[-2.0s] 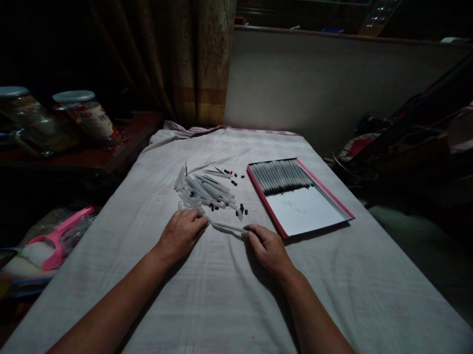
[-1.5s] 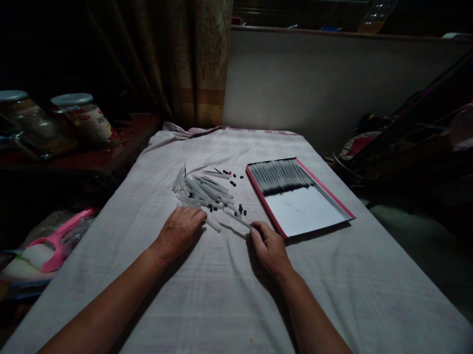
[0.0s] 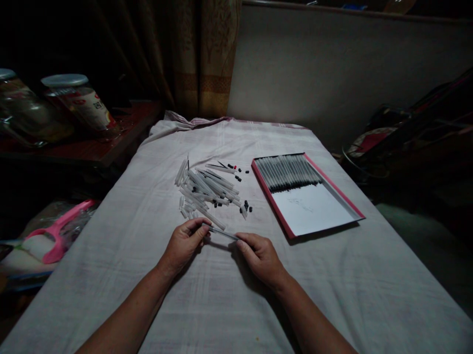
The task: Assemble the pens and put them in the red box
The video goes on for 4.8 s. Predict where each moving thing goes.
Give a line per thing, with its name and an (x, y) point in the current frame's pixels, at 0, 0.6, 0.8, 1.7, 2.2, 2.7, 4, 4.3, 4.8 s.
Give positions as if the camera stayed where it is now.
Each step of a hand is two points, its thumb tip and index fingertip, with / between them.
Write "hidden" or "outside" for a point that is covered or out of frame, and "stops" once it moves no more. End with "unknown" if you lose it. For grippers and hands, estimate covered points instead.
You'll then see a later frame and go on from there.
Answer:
translucent gel pen: (225, 234) (297, 177) (316, 165) (306, 166) stops
black ink refill: hidden hidden hidden hidden hidden hidden (224, 178) (223, 196) (209, 206)
left hand: (213, 227)/(210, 225) (201, 217)/(202, 215) (194, 215)/(195, 223) (193, 211)/(194, 214) (193, 211)/(195, 214) (194, 214)/(196, 214) (186, 214)/(193, 207) (187, 214)/(193, 207) (189, 216)/(197, 209)
right hand: (238, 241)/(229, 241) (303, 191)/(296, 191) (320, 173)/(316, 176) (287, 164)/(283, 162) (231, 172)/(232, 171) (236, 188)/(234, 188) (242, 187)/(238, 183) (242, 188)/(237, 191) (227, 197)/(223, 200)

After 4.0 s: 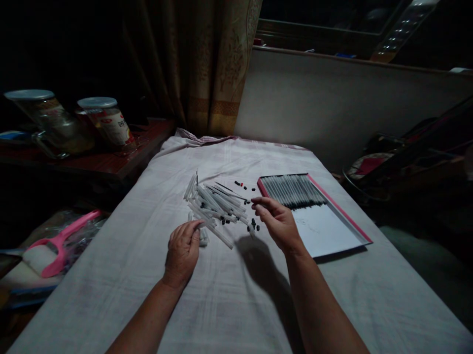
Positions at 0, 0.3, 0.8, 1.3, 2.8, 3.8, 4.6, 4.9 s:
translucent gel pen: hidden hidden (201, 229) (206, 225) (225, 240) (227, 244) (231, 248) (233, 249)
black ink refill: (236, 197) (236, 215) (221, 223) hidden hidden hidden hidden hidden
small black end plug: hidden hidden hidden (224, 220) (235, 241) (235, 244) hidden hidden
left hand: (196, 230)/(202, 223) (197, 231)/(203, 223) (199, 233)/(206, 225) (201, 233)/(207, 224) (217, 247)/(225, 237) (219, 251)/(227, 241) (221, 254)/(230, 245) (224, 256)/(232, 247)
right hand: (254, 206)/(249, 202) (257, 208)/(250, 211) (241, 216)/(235, 218) (226, 225)/(225, 223) (234, 245)/(234, 241) (237, 247)/(233, 245) (241, 251)/(237, 255) (242, 250)/(239, 258)

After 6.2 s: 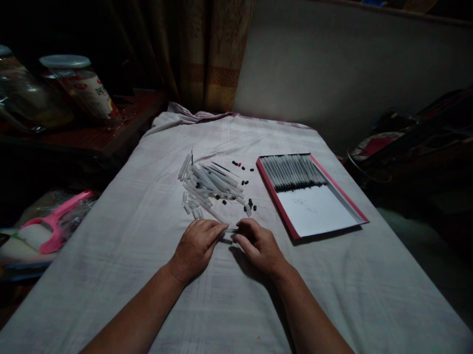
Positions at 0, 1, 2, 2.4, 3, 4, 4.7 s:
translucent gel pen: (228, 229) (229, 231) (236, 222) (238, 221) (235, 224) (235, 239) (230, 240)
clear pen cap: hidden hidden hidden hidden (203, 218) (217, 237) (214, 239)
left hand: (221, 236)/(228, 227) (222, 236)/(229, 228) (198, 217)/(191, 213) (195, 212)/(193, 211) (202, 223)/(203, 217) (217, 241)/(222, 236) (217, 241)/(220, 242)
right hand: (238, 234)/(235, 231) (238, 233)/(236, 239) (255, 230)/(251, 229) (257, 228)/(253, 226) (257, 230)/(253, 227) (252, 244)/(245, 246) (246, 243)/(239, 249)

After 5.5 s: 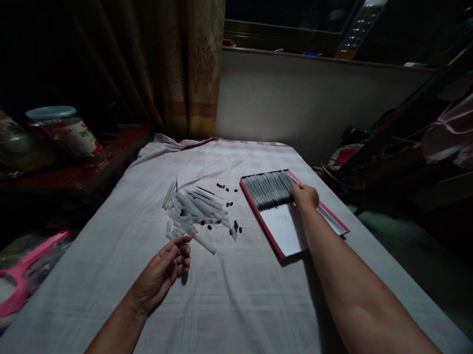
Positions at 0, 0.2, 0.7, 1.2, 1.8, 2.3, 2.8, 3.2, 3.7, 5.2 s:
translucent pen barrel: (205, 244) (205, 244) (205, 244) (205, 244) (205, 244) (191, 245) (146, 227) (149, 226) (152, 227) (172, 243)
black ink refill: hidden hidden hidden hidden hidden hidden hidden hidden (197, 207) (213, 215)
pile of translucent pen parts: (195, 207) (195, 207) (195, 207) (195, 207) (195, 207) (195, 207) (187, 209) (195, 214) (198, 225) (196, 228)
left hand: (183, 248)/(188, 240) (181, 248)/(188, 240) (180, 246)/(187, 239) (179, 245)/(182, 241) (178, 248)/(184, 243) (184, 255)/(187, 246) (150, 237)/(155, 232) (152, 237)/(158, 232) (154, 237)/(159, 232) (175, 247)/(182, 237)
right hand: (294, 186)/(293, 187) (290, 186)/(289, 186) (292, 185)/(290, 182) (222, 221)/(221, 218) (219, 225)/(219, 224) (203, 234)/(201, 234) (163, 199)/(166, 190) (173, 200)/(181, 196) (201, 209)/(198, 207) (213, 225)/(211, 214)

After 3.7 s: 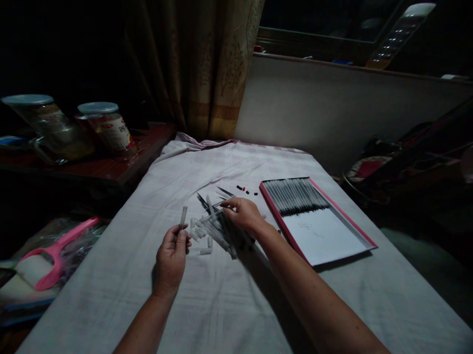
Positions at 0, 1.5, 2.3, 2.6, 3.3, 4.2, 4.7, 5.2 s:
translucent pen barrel: (183, 221) (201, 238) (204, 241) (205, 241) (208, 244) (230, 253) stops
black ink refill: (220, 206) (244, 215) (223, 232) hidden hidden hidden hidden hidden
small black end plug: hidden hidden hidden hidden (246, 244) (247, 252) stops
translucent pen barrel: hidden (256, 238) (276, 230) stops
left hand: (184, 231)/(186, 227) (202, 243)/(207, 234) (205, 246)/(211, 237) (204, 244)/(208, 236) (208, 249)/(212, 239) (221, 263)/(229, 254) stops
right hand: (225, 208)/(220, 206) (246, 225)/(241, 215) (233, 237)/(226, 228) (254, 238)/(248, 237) (247, 248)/(242, 244) (248, 256)/(245, 250) (252, 257)/(244, 252) (249, 257)/(243, 259)

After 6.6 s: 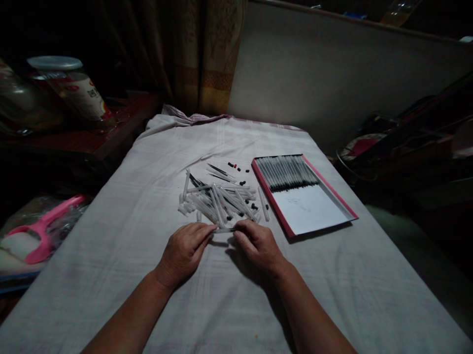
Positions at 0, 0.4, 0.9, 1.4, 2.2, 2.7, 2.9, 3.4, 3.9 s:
translucent pen barrel: (220, 230) (221, 231) (222, 232) (229, 226) (232, 223) (232, 224) stops
clear pen cap: hidden hidden hidden (192, 218) (198, 221) (202, 222) (203, 224) (197, 220) (200, 222)
left hand: (209, 237)/(218, 228) (209, 237)/(218, 229) (210, 238)/(219, 230) (200, 223)/(196, 217) (199, 224)/(200, 221) (202, 227)/(204, 220) (204, 229)/(206, 222) (201, 225)/(198, 217) (201, 224)/(198, 219)
right hand: (237, 234)/(233, 231) (238, 234)/(234, 231) (237, 232)/(235, 240) (248, 232)/(243, 230) (258, 228)/(252, 225) stops

